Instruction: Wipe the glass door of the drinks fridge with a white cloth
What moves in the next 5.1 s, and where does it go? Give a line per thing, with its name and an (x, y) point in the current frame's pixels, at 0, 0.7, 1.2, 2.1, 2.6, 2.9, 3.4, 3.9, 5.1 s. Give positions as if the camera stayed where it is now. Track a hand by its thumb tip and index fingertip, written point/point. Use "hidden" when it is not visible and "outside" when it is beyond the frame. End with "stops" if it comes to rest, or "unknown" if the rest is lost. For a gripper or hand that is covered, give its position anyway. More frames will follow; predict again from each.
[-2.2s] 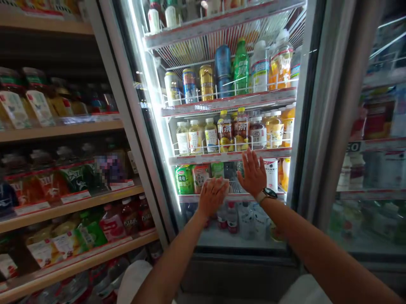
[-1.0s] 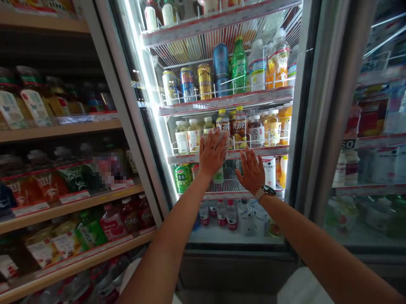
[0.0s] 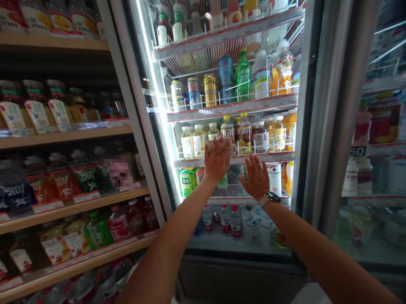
white cloth: (219, 149) (222, 185) (223, 162) (225, 155) (220, 195) (220, 150) (222, 192) (219, 157) (221, 148)
left hand: (227, 157)/(230, 142) (228, 191)/(235, 182) (231, 171)/(234, 158) (234, 164)/(239, 151) (228, 202)/(233, 194) (225, 160)/(231, 147) (228, 198)/(235, 190) (228, 166)/(232, 152) (229, 153)/(230, 138)

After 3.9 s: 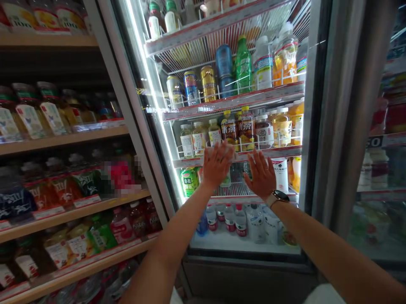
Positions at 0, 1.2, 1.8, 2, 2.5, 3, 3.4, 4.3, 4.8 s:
white cloth: (221, 155) (222, 145) (226, 201) (224, 181) (230, 174) (224, 167) (240, 172) (232, 164) (247, 192)
left hand: (230, 164)/(234, 149) (231, 151)/(232, 134) (230, 206)/(238, 198) (228, 184)/(235, 174) (238, 180)/(240, 166) (230, 171)/(234, 158) (249, 178)/(257, 166) (221, 161)/(217, 142) (216, 173)/(210, 158)
right hand: (243, 172)/(249, 155) (244, 170)/(248, 153) (244, 170)/(248, 153) (244, 170)/(249, 153) (245, 170)/(249, 153) (247, 170)/(249, 153) (257, 172)/(264, 153) (224, 171)/(223, 151) (244, 199)/(234, 189)

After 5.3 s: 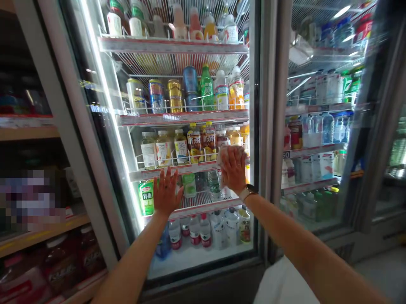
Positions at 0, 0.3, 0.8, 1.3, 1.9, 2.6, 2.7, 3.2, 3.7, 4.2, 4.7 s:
white cloth: (230, 160) (229, 211) (241, 156) (243, 205) (209, 184) (176, 154) (171, 176) (165, 174) (165, 207) (198, 160) (199, 185)
left hand: (182, 186)/(177, 172) (182, 186)/(177, 171) (183, 185)/(177, 171) (183, 185)/(177, 171) (182, 185)/(177, 171) (152, 184)/(140, 168) (146, 182)/(132, 166) (146, 183)/(132, 168) (143, 183)/(133, 168) (144, 183)/(133, 168) (181, 174)/(174, 157)
right hand: (222, 167)/(221, 152) (225, 214)/(218, 204) (230, 163)/(233, 148) (238, 207)/(233, 196) (204, 197)/(199, 184) (167, 166)/(160, 150) (168, 188)/(157, 176) (161, 183)/(148, 174) (164, 216)/(150, 210) (192, 169)/(183, 155) (191, 195)/(186, 182)

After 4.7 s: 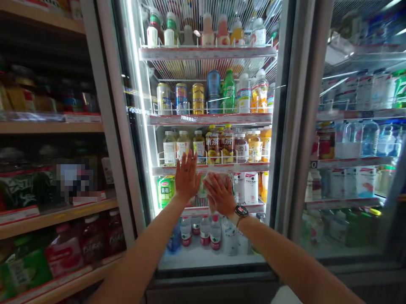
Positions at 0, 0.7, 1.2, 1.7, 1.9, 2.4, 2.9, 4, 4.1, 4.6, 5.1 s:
white cloth: (216, 186) (229, 146) (220, 207) (224, 150) (222, 160) (218, 215) (224, 150) (246, 150) (243, 157) (236, 220) (211, 147)
right hand: (207, 195)/(203, 181) (218, 156)/(214, 141) (212, 215)/(207, 203) (213, 159)/(210, 144) (210, 168)/(209, 152) (212, 221)/(204, 211) (211, 159)/(209, 143) (233, 155)/(231, 139) (232, 164)/(231, 149) (227, 223)/(223, 211) (198, 156)/(196, 139)

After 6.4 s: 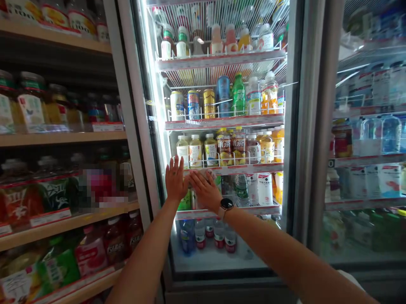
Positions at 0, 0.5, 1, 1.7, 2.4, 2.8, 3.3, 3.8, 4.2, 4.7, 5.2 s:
white cloth: (201, 181) (202, 169) (207, 190) (245, 152) (247, 213) (218, 150) (185, 183) (175, 171) (183, 192) (205, 152) (224, 212)
left hand: (189, 175)/(182, 159) (186, 173)/(183, 159) (187, 174)/(183, 159) (191, 173)/(185, 158) (227, 172)/(225, 157) (192, 171)/(183, 156) (170, 178)/(160, 163) (174, 183)/(159, 165) (170, 181)/(159, 166) (167, 179)/(159, 165) (214, 175)/(211, 160)
right hand: (197, 189)/(188, 178) (201, 177)/(189, 166) (203, 201)/(194, 190) (235, 158)/(234, 142) (241, 217)/(233, 207) (209, 159)/(204, 143) (185, 193)/(171, 189) (171, 182)/(160, 173) (183, 202)/(170, 198) (198, 162)/(192, 147) (224, 221)/(212, 215)

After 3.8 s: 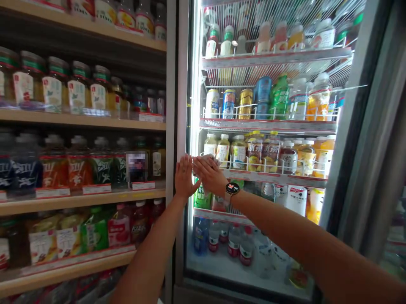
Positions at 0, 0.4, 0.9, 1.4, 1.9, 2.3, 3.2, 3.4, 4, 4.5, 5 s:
white cloth: (205, 166) (209, 188) (240, 151) (249, 218) (276, 157) (267, 211) (224, 204) (221, 189) (214, 186) (260, 188) (276, 201)
left hand: (202, 177)/(191, 158) (199, 175)/(191, 158) (196, 173)/(191, 157) (245, 177)/(246, 160) (248, 178)/(249, 162) (247, 178)/(249, 162) (203, 175)/(198, 160) (203, 176)/(199, 161) (205, 180)/(196, 162) (203, 177)/(197, 161) (249, 179)/(248, 161)
right hand: (200, 176)/(191, 165) (208, 198)/(196, 192) (230, 160)/(227, 144) (248, 227)/(236, 219) (262, 163)/(265, 145) (255, 219)/(251, 205) (221, 213)/(212, 203) (218, 198)/(206, 188) (210, 195)/(200, 184) (256, 193)/(246, 182) (263, 209)/(262, 193)

